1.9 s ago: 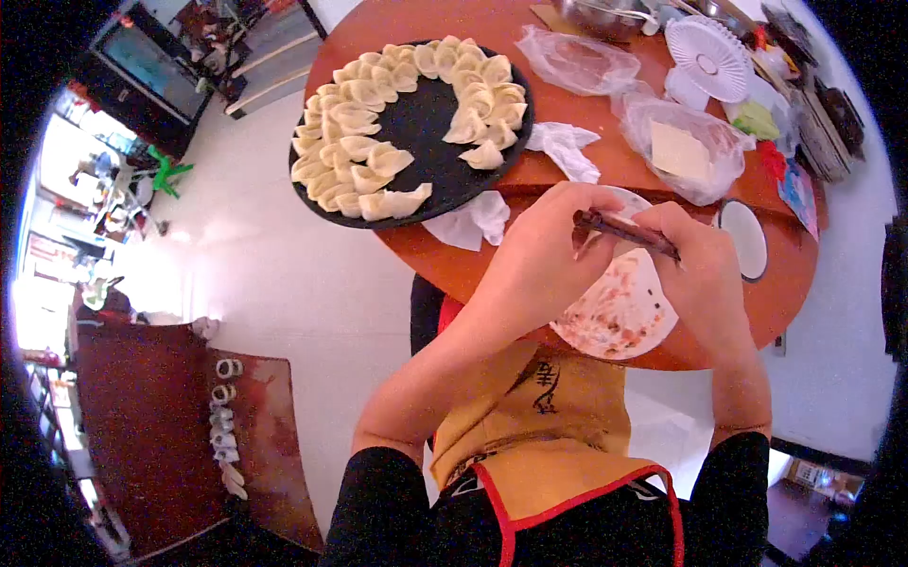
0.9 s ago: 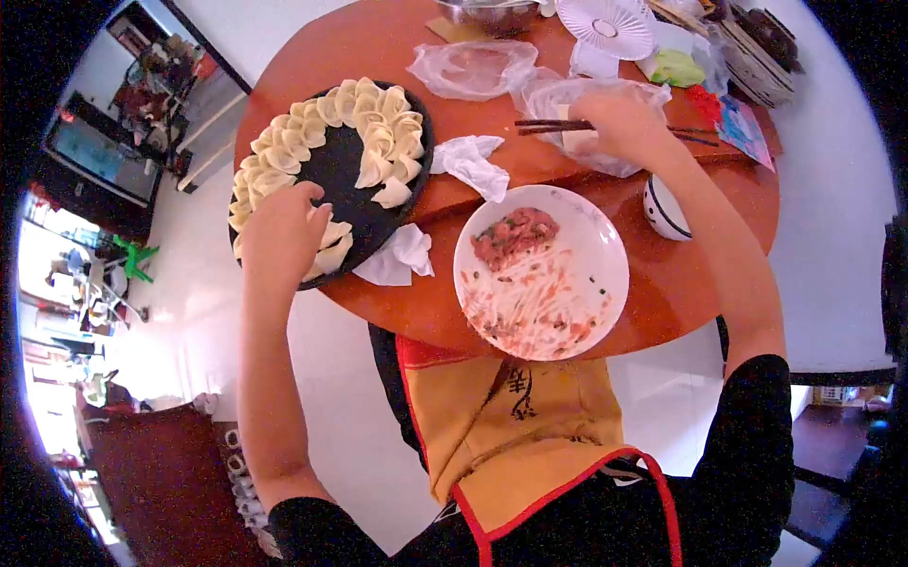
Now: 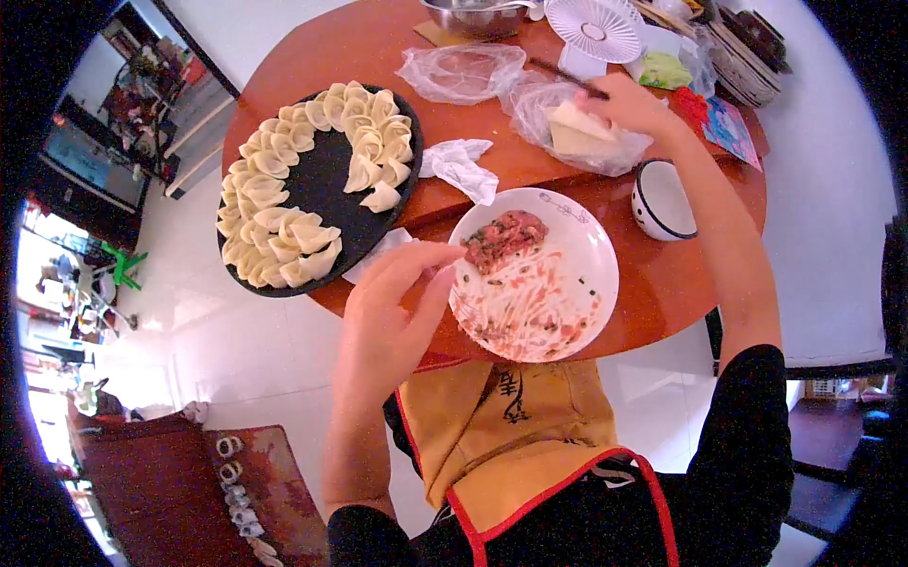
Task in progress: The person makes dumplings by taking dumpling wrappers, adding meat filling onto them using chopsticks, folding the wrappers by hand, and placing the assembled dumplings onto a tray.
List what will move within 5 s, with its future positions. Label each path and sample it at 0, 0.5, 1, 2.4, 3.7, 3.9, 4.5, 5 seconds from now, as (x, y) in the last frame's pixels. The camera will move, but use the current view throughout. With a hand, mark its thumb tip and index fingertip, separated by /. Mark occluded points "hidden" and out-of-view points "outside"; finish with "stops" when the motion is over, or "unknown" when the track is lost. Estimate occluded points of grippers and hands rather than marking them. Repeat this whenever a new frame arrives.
dark wooden chopsticks: (593, 91) (562, 103) (566, 146) (612, 141) (621, 215) (603, 234) (577, 238) (586, 302)
pale dumpling wrapper: (579, 120) (552, 145) (543, 162) (600, 181) (381, 282) (383, 300) (376, 310) (421, 350)
left hand: (445, 274)/(450, 256) (497, 123)/(541, 110) (495, 147)/(531, 131) (562, 179)/(578, 143) (339, 284)/(359, 252) (342, 300)/(364, 266) (343, 314)/(367, 281) (399, 345)/(424, 322)
right hand: (577, 105)/(590, 110) (541, 122)/(547, 110) (547, 177)/(547, 144) (568, 167)/(568, 154) (596, 198)/(586, 221) (554, 237)/(554, 241) (555, 221)/(559, 230) (567, 283)/(570, 295)

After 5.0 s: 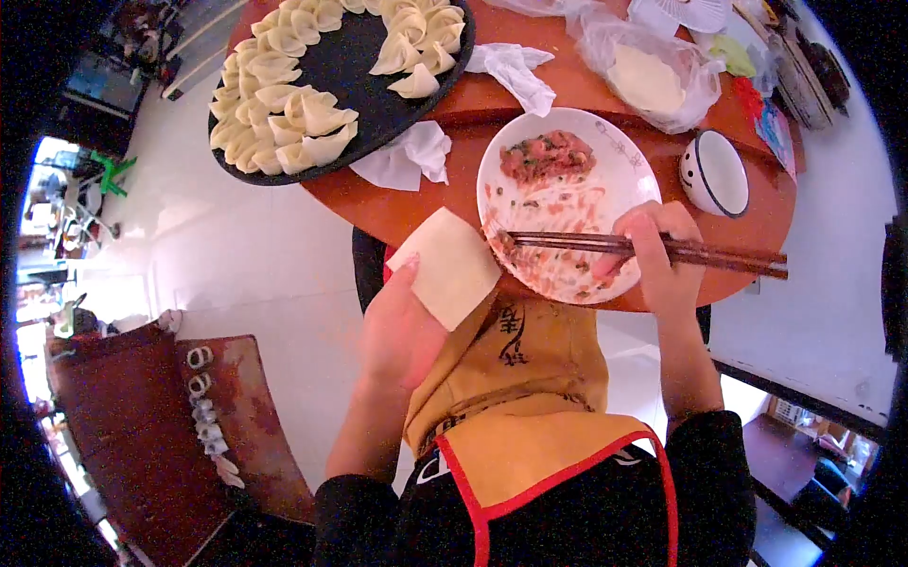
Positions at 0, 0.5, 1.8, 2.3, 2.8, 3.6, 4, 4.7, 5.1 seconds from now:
dark wooden chopsticks: (645, 249) (559, 332) (655, 198) (774, 211) (799, 230) (678, 160) (680, 202) (612, 116) (505, 49)
pale dumpling wrapper: (447, 266) (436, 281) (619, 226) (651, 202) (643, 158) (615, 73) (629, 120) (557, 119) (452, 91)
left hand: (412, 258)/(443, 234) (390, 272)/(430, 247) (657, 246)/(673, 237) (676, 203)/(687, 200) (672, 153)/(672, 150) (651, 92)/(660, 69) (616, 120)/(627, 98) (569, 141)/(546, 87) (419, 122)/(434, 100)
right hand: (631, 223)/(627, 238) (545, 366)/(550, 336) (652, 216)/(655, 184) (761, 202)/(763, 192) (783, 213)/(782, 205) (651, 172)/(661, 141) (680, 146)/(688, 110) (613, 123)/(605, 106) (467, 69)/(483, 83)

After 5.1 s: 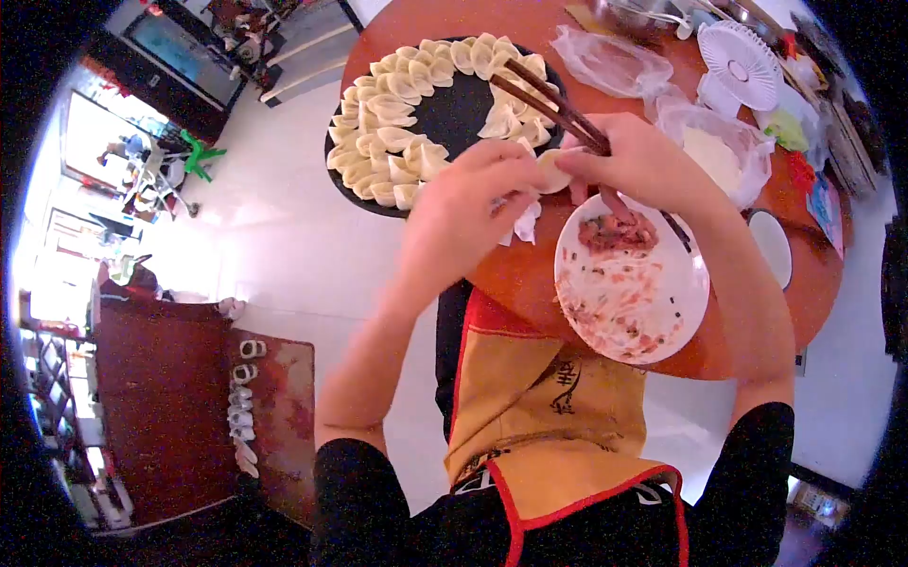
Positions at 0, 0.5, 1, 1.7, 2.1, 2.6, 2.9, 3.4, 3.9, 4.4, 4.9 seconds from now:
dark wooden chopsticks: (593, 142) (689, 114) (721, 133) (717, 135) (775, 125) (757, 238) (745, 265) (698, 222) (706, 261) (667, 333) (735, 292)
pale dumpling wrapper: (550, 170) (418, 114) (417, 120) stops
pale dumpling wrapper: hidden hidden (707, 163) (704, 155) (709, 173) (558, 234) (510, 255) (503, 261) (536, 263) (577, 249) (580, 252)
left hand: (525, 193)/(538, 178) (406, 106)/(406, 103) (408, 117)/(414, 106) (555, 244)/(574, 227) (582, 171)/(633, 177) (516, 216)/(561, 198) (469, 242)/(499, 221) (465, 248)/(495, 225) (496, 242)/(537, 223) (536, 223)/(583, 212) (538, 220)/(584, 211)
right hand: (564, 156)/(574, 166) (665, 122)/(673, 131) (718, 142)/(721, 134) (710, 148)/(714, 132) (743, 136)/(740, 124) (752, 207)/(738, 218) (695, 269)/(699, 268) (656, 213)/(657, 221) (732, 236)/(725, 246) (648, 382)/(673, 349) (790, 335)/(770, 294)

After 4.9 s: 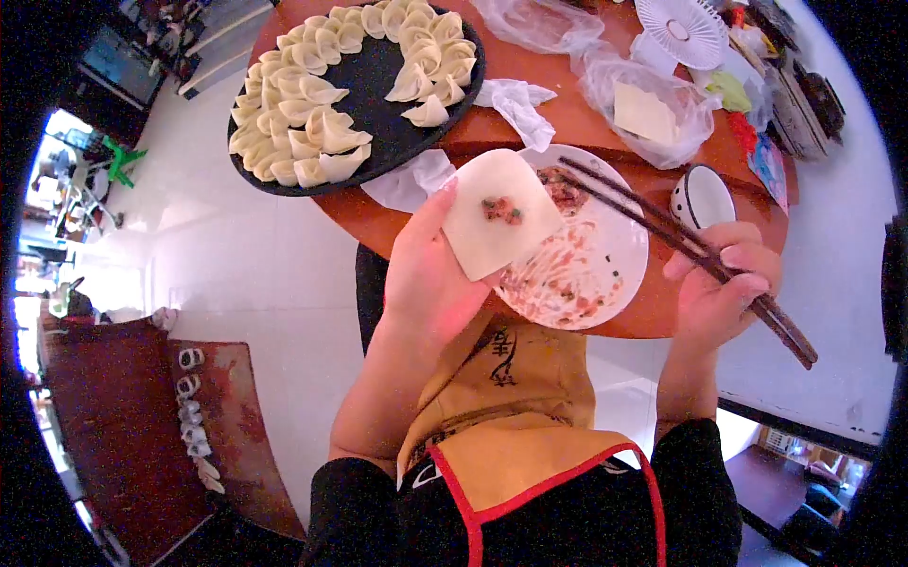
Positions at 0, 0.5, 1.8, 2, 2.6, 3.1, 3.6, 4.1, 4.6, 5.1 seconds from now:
dark wooden chopsticks: (688, 248) (639, 311) (760, 221) (758, 242) (728, 206) (650, 181) (633, 213) (616, 163) (680, 136) (656, 72)
pale dumpling wrapper: (499, 213) (496, 206) (626, 231) (627, 218) (615, 181) (599, 125) (593, 153) (567, 164) (322, 55) (323, 73)
left hand: (449, 181)/(503, 167) (441, 174)/(499, 159) (640, 233)/(656, 243) (638, 212)/(657, 210) (635, 173)/(643, 179) (613, 131)/(628, 115) (581, 146)/(593, 135) (575, 161)/(572, 128) (322, 30)/(317, 28) (302, 70)/(302, 65)
right hand: (758, 293)/(728, 249) (629, 371)/(662, 345) (752, 211)/(754, 204) (742, 230)/(744, 226) (726, 220)/(730, 199) (618, 210)/(624, 180) (636, 163)/(645, 138) (621, 173)/(621, 159) (661, 134)/(671, 97) (656, 79)/(660, 70)

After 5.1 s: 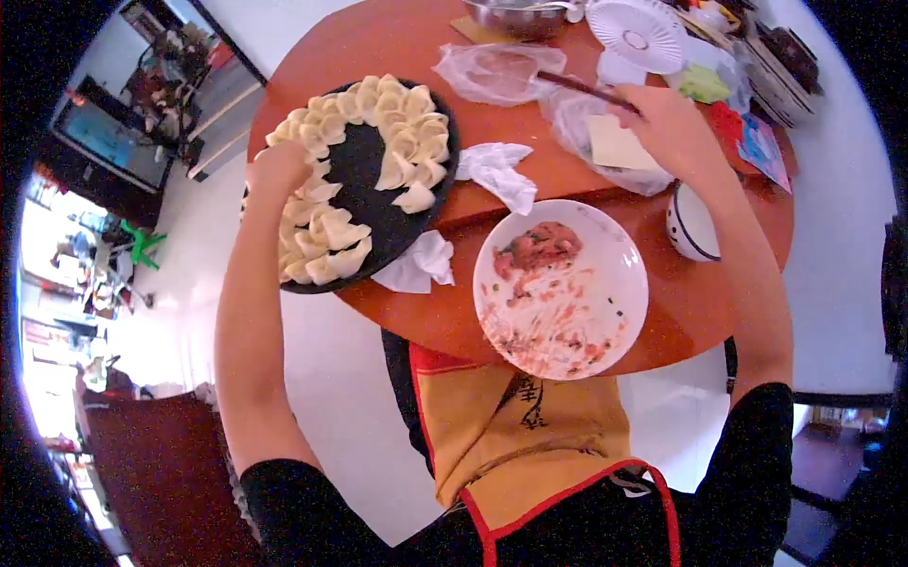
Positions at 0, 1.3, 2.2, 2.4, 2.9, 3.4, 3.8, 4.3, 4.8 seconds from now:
dark wooden chopsticks: (617, 102) (627, 120) (713, 44) (707, 57) (654, 240) (602, 221) (614, 238) (603, 268) (607, 303)
pale dumpling wrapper: (619, 143) (618, 144) (668, 75) (635, 111) (411, 258) (411, 317) (413, 332) (420, 333) (467, 310)
left hand: (295, 168)/(295, 162) (594, 161)/(580, 143) (604, 104)/(594, 87) (548, 87)/(618, 98) (370, 258)/(398, 224) (370, 317)/(394, 284) (378, 331)/(400, 303) (376, 333)/(403, 303) (417, 304)/(455, 272)
right hand: (618, 111)/(621, 98) (614, 134)/(627, 135) (686, 41)/(687, 49) (662, 52)/(654, 52) (620, 221)/(622, 251) (564, 214)/(566, 222) (585, 226)/(587, 241) (615, 231)/(609, 248) (629, 267)/(615, 283)

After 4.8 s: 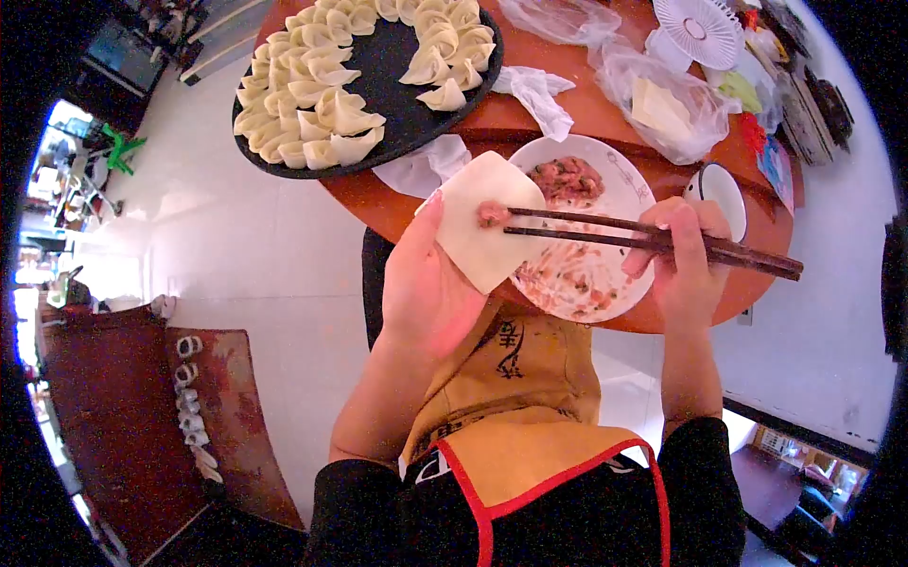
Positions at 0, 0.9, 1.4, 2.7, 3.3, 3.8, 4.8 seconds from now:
dark wooden chopsticks: (653, 240) (617, 284) (737, 212) (731, 176) (657, 218) (619, 183) (750, 165)
pale dumpling wrapper: (487, 221) (600, 240) (683, 247) (643, 176) (641, 137) (616, 152) (345, 46)
left hand: (440, 197)/(489, 172) (613, 279)/(633, 244) (667, 255)/(678, 267) (632, 170)/(640, 156) (595, 143)/(613, 116) (603, 176)/(600, 133) (339, 36)/(336, 37)
right hand: (682, 209)/(664, 221) (627, 251)/(619, 232) (721, 212)/(724, 192) (732, 190)/(733, 174) (658, 170)/(668, 150) (644, 177)/(643, 159) (739, 168)/(741, 140)

